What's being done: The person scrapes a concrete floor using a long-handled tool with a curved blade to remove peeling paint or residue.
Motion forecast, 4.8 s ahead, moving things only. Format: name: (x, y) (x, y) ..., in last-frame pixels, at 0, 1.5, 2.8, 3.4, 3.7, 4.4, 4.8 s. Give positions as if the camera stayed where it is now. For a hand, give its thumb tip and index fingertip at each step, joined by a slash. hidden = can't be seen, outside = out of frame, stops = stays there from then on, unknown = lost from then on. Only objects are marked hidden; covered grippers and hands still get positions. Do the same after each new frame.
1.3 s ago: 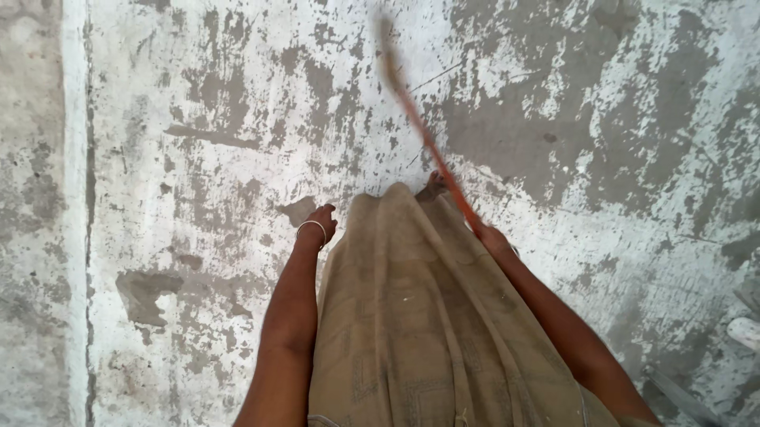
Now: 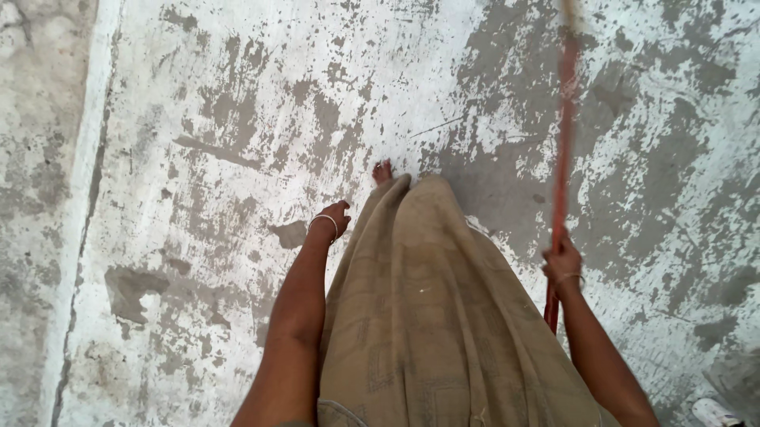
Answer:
long red-handled broom: (563, 160) (432, 97) outside outside outside outside outside
left hand: (348, 217)/(346, 207) (304, 153)/(304, 147) (373, 58)/(373, 48) (346, 75)/(343, 71) (362, 34)/(360, 29) outside (312, 37)/(310, 36)
right hand: (545, 250)/(555, 232) (462, 161)/(472, 167) (586, 54)/(591, 58) (531, 25)/(534, 8) outside outside outside

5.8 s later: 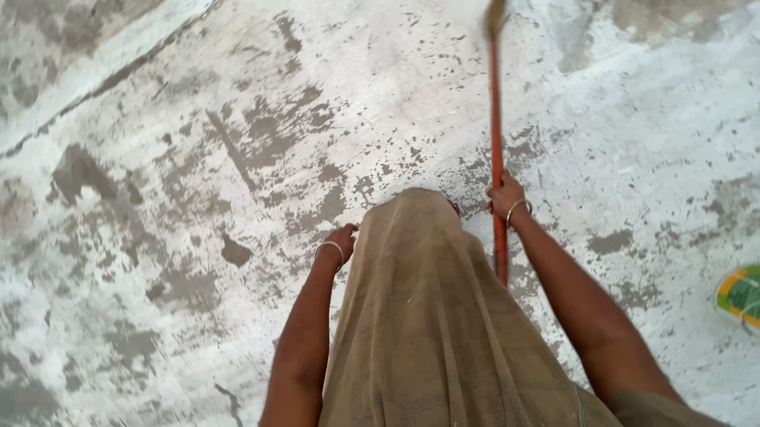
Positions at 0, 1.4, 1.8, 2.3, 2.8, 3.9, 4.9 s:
long red-handled broom: (496, 130) (417, 224) (465, 219) (383, 231) (462, 239) (510, 94) outside
left hand: (354, 238)/(356, 230) (299, 259)/(299, 246) (298, 251)/(299, 240) (285, 256)/(286, 246) (289, 257)/(292, 246) (367, 197)/(365, 183) (347, 178)/(350, 165)
right hand: (488, 190)/(499, 169) (429, 294)/(436, 276) (482, 318)/(497, 297) (418, 298)/(422, 272) (464, 305)/(477, 280) (523, 165)/(538, 135) (526, 54)/(525, 30)

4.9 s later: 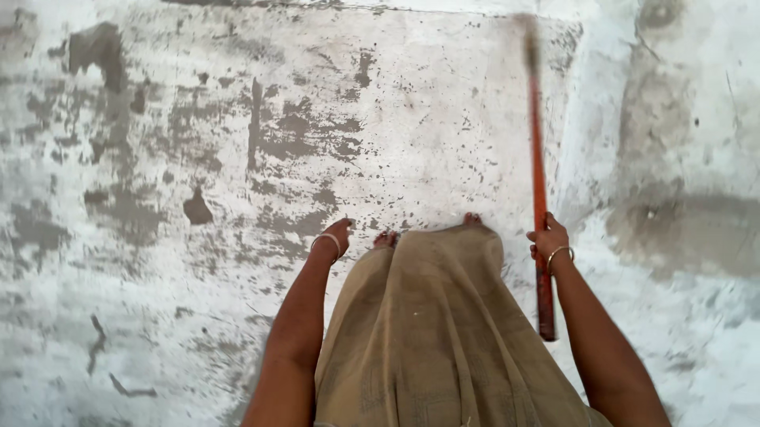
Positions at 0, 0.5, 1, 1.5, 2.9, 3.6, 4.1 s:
long red-handled broom: (538, 176) (550, 125) (512, 144) (537, 174) (598, 212) (569, 168) (557, 121)
left hand: (340, 235)/(349, 224) (419, 256)/(422, 244) (425, 306)/(426, 290) (468, 378)/(461, 361) (531, 323)/(515, 313) (536, 328)/(517, 317) (512, 287)/(502, 275)
right hand: (529, 234)/(538, 214) (575, 187)/(574, 162) (532, 185)/(530, 178) (554, 204)/(552, 204) (695, 174)/(658, 177) (672, 152)/(644, 147) (634, 110)/(623, 103)

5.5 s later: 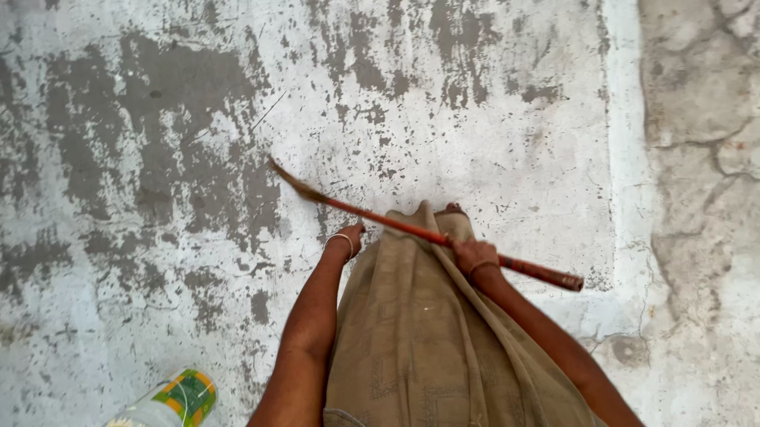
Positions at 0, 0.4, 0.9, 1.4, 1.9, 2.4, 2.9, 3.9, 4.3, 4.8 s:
long red-handled broom: (410, 229) (542, 162) (511, 214) (510, 164) (479, 136) (401, 132) (488, 73) outside (366, 36) outside
left hand: (352, 241)/(362, 231) (353, 244)/(361, 233) (378, 205)/(385, 195) (373, 219)/(379, 207) (351, 184)/(361, 172) (333, 152)/(342, 144) (315, 158)/(325, 149) (307, 115)/(309, 113) (325, 65)/(327, 64) (309, 65)/(313, 65)
right hand: (463, 252)/(454, 238) (573, 225)/(578, 212) (576, 248)/(557, 228) (567, 224)/(549, 194) (535, 172)/(525, 164) (465, 164)/(459, 146) (522, 129)/(528, 136) (523, 48)/(533, 61) (419, 59)/(412, 57) (499, 5)/outside

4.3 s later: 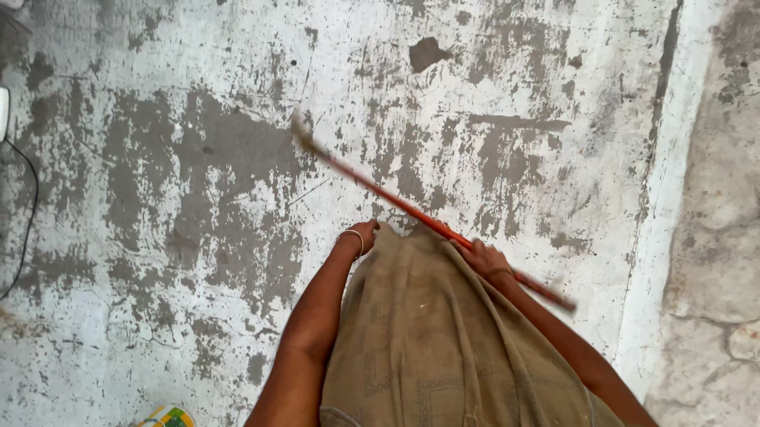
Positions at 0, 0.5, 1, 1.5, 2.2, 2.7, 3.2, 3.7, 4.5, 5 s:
long red-handled broom: (418, 215) (529, 172) (535, 182) (386, 199) (380, 152) (431, 135) (350, 128) (487, 65) (421, 37) (403, 12)
left hand: (374, 235)/(376, 228) (359, 228)/(362, 222) (350, 219)/(354, 213) (320, 185)/(325, 178) (298, 186)/(302, 180) (293, 192)/(296, 186) (307, 152)/(301, 133) (317, 121)/(310, 104) (308, 102)/(302, 88) (318, 73)/(330, 66)
right hand: (462, 255)/(456, 246) (547, 237)/(548, 213) (563, 242)/(561, 221) (446, 224)/(439, 212) (433, 209)/(424, 187) (457, 178)/(462, 183) (401, 172)/(390, 151) (505, 125)/(510, 121) (460, 77)/(454, 66) (440, 71)/(440, 53)

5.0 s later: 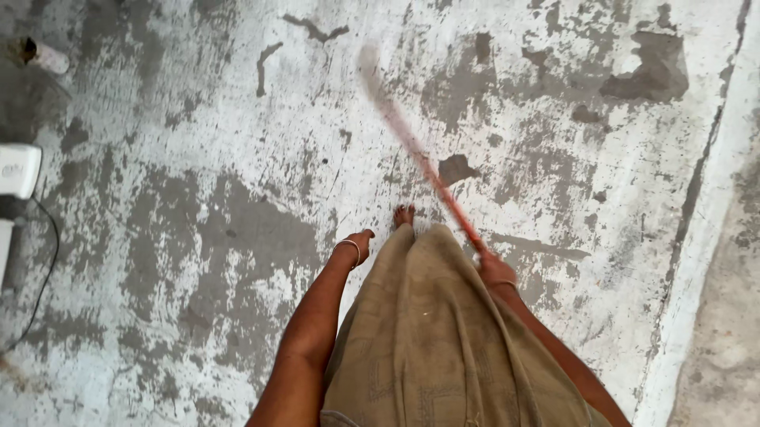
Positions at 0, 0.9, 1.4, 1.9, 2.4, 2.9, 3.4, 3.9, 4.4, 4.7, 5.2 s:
long red-handled broom: (445, 196) (468, 170) (558, 188) (571, 243) (545, 244) (580, 217) (575, 192) (469, 187) (600, 147) (473, 132) (563, 89)
left hand: (359, 248)/(370, 235) (369, 174)/(372, 165) (385, 177)/(383, 167) (420, 173)/(421, 168) (433, 186)/(436, 177) (423, 191)/(427, 180) (423, 153)/(426, 142) (420, 156)/(423, 146) (397, 201)/(397, 190) (396, 153)/(395, 144) (385, 114)/(385, 110)
right hand: (477, 263)/(477, 239) (507, 239)/(503, 220) (564, 266)/(567, 261) (595, 315)/(593, 296) (578, 313)/(578, 289) (605, 286)/(605, 266) (610, 248)/(602, 234) (518, 231)/(512, 218) (596, 221)/(604, 211) (521, 191)/(511, 169) (572, 152)/(581, 146)

